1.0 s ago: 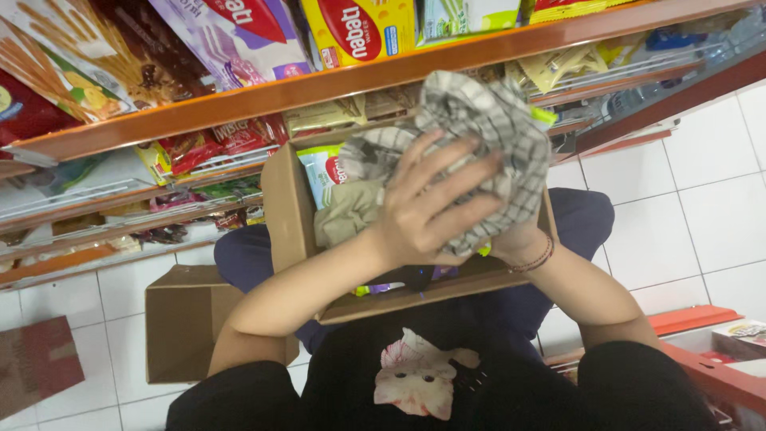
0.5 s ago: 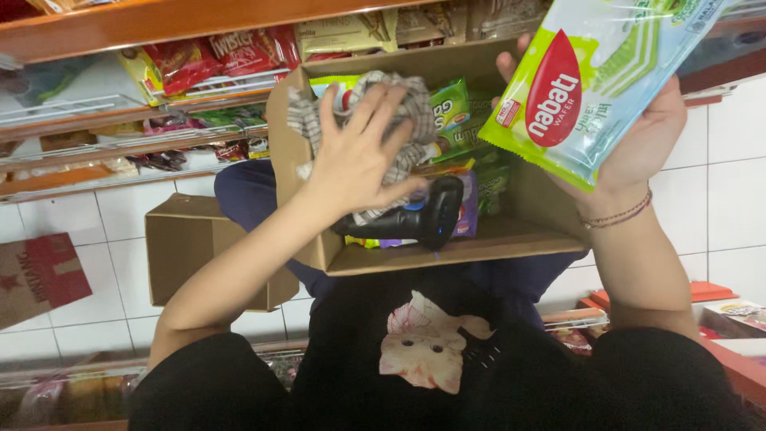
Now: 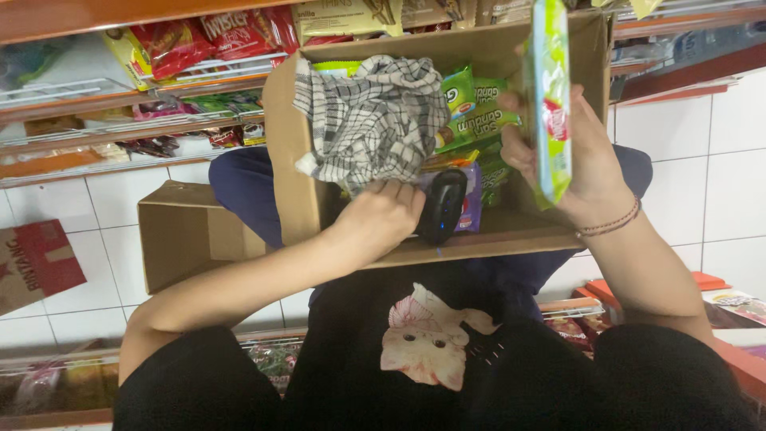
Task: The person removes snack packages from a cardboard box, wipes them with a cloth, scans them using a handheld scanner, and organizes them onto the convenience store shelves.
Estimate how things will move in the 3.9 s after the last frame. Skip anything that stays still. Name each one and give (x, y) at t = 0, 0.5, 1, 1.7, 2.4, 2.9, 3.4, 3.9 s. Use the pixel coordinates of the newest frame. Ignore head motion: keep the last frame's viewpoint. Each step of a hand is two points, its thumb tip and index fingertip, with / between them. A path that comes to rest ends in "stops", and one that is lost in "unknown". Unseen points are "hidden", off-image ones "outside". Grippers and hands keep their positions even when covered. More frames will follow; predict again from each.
green Nabati wafer pack: (551, 102) (554, 64) (576, 61) (569, 51) (517, 87) outside outside outside
black handheld barcode scanner: (438, 208) (440, 179) (458, 157) (450, 160) (425, 198) stops
left hand: (405, 223)/(410, 198) (422, 232)/(419, 174) (436, 215)/(426, 165) (436, 221)/(433, 157) (483, 187)/(476, 95) (530, 29)/outside outside outside
right hand: (574, 89)/(518, 50) (587, 104)/(607, 44) (613, 97)/(628, 42) (609, 97)/(621, 34) (520, 144)/(569, 89) (584, 37)/outside outside outside

